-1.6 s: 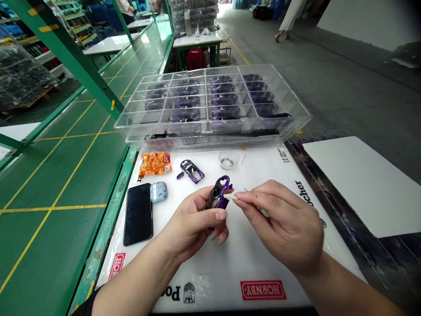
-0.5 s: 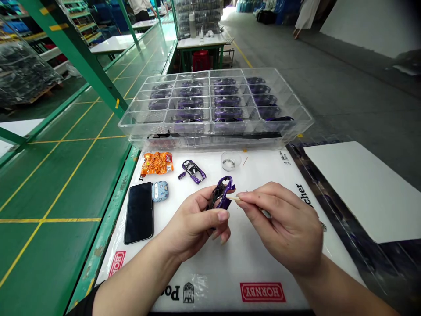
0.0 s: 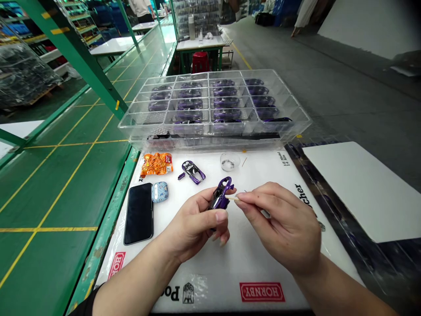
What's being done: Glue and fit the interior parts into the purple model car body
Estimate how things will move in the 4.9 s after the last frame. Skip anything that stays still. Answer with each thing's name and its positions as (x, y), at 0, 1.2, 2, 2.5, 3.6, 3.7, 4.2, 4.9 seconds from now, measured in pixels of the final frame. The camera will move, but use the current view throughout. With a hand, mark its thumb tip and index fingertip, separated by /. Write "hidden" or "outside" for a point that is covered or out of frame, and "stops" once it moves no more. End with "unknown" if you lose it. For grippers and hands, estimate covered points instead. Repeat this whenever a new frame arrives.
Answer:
purple model car body: (220, 197) (224, 202) (227, 201) (230, 197) (236, 204) (238, 205) (239, 200) (239, 202)
thin white-tipped applicator stick: (234, 197) (239, 227) hidden hidden hidden hidden hidden hidden
left hand: (232, 215)/(236, 197) (234, 220)/(237, 186) (232, 218)/(228, 183) (231, 214)/(223, 183) (240, 223)/(233, 195) (241, 224)/(232, 194) (238, 217)/(226, 189) (237, 216)/(226, 191)
right hand: (241, 200)/(237, 199) (238, 205)/(231, 182) (238, 207)/(238, 181) (240, 206)/(246, 180) (235, 219)/(238, 179) (235, 220)/(238, 182) (235, 216)/(243, 180) (234, 217)/(245, 184)

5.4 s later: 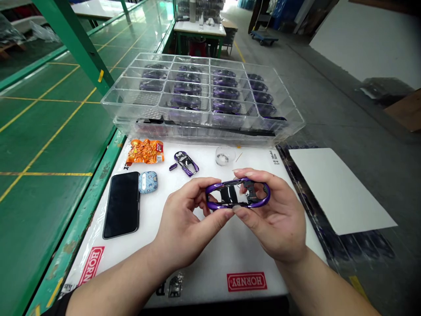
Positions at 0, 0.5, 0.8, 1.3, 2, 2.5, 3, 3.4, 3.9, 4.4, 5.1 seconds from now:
left hand: (234, 209)/(222, 185) (237, 212)/(222, 186) (238, 216)/(224, 187) (229, 205)/(218, 181) (228, 207)/(215, 178) (228, 210)/(216, 183) (231, 213)/(216, 179) (228, 211)/(217, 180) (224, 210)/(217, 180) (224, 216)/(221, 185) (224, 215)/(219, 184)
right hand: (230, 208)/(248, 175) (230, 207)/(248, 175) (231, 207)/(247, 175) (229, 205)/(243, 166) (234, 206)/(246, 169) (231, 208)/(243, 175) (235, 206)/(248, 170) (236, 206)/(249, 169) (233, 210)/(251, 172) (234, 218)/(256, 183) (241, 219)/(256, 175)

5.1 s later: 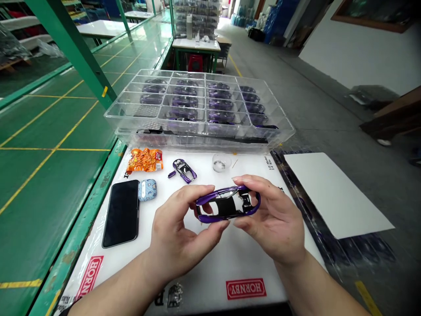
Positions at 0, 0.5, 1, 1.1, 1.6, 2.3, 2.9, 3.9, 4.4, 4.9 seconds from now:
left hand: (220, 220)/(214, 190) (230, 226)/(224, 198) (230, 225)/(227, 202) (230, 225)/(227, 203) (227, 224)/(224, 200) (226, 223)/(223, 197) (222, 215)/(223, 198) stops
right hand: (235, 223)/(246, 181) (252, 199)/(243, 188) (250, 198)/(243, 189) (251, 198)/(243, 189) (251, 198)/(242, 188) (251, 196)/(243, 185) (249, 195)/(241, 185) stops

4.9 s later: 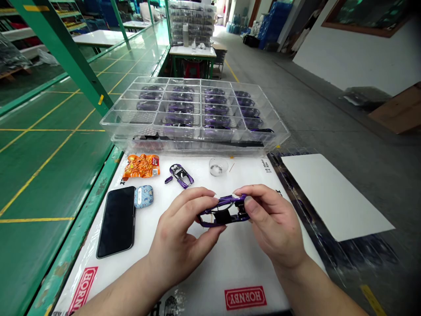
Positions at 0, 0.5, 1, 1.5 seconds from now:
purple model car body: (224, 212) (230, 214) (237, 226) (240, 235)
left hand: (218, 222)/(220, 204) (226, 235)/(221, 204) (233, 251)/(227, 212) (233, 260)/(227, 215)
right hand: (243, 201)/(236, 193) (255, 228)/(233, 196) (267, 254)/(236, 210) (285, 266)/(239, 215)

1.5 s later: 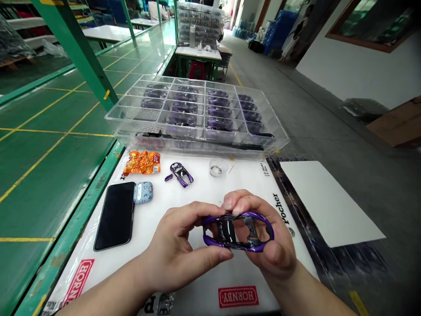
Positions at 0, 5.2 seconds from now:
purple model car body: (237, 233) (213, 197)
left hand: (229, 257)/(226, 214) (208, 210)/(201, 185)

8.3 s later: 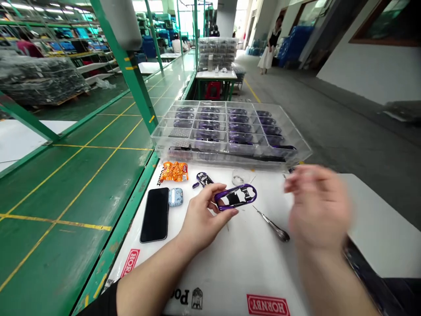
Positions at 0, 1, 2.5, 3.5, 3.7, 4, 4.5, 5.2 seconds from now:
purple model car body: (236, 197) (245, 209) (233, 205) (215, 195) (214, 195) (215, 195) (229, 206) (232, 211)
thin white-tipped applicator stick: (228, 226) hidden hidden (231, 225) (232, 223) (248, 207) (257, 197) (246, 206)
left hand: (237, 211)/(226, 189) (239, 206)/(243, 207) (244, 210)/(238, 202) (227, 190)/(213, 189) (228, 190)/(214, 188) (229, 191)/(218, 190) (242, 205)/(235, 204) (252, 225)/(240, 212)

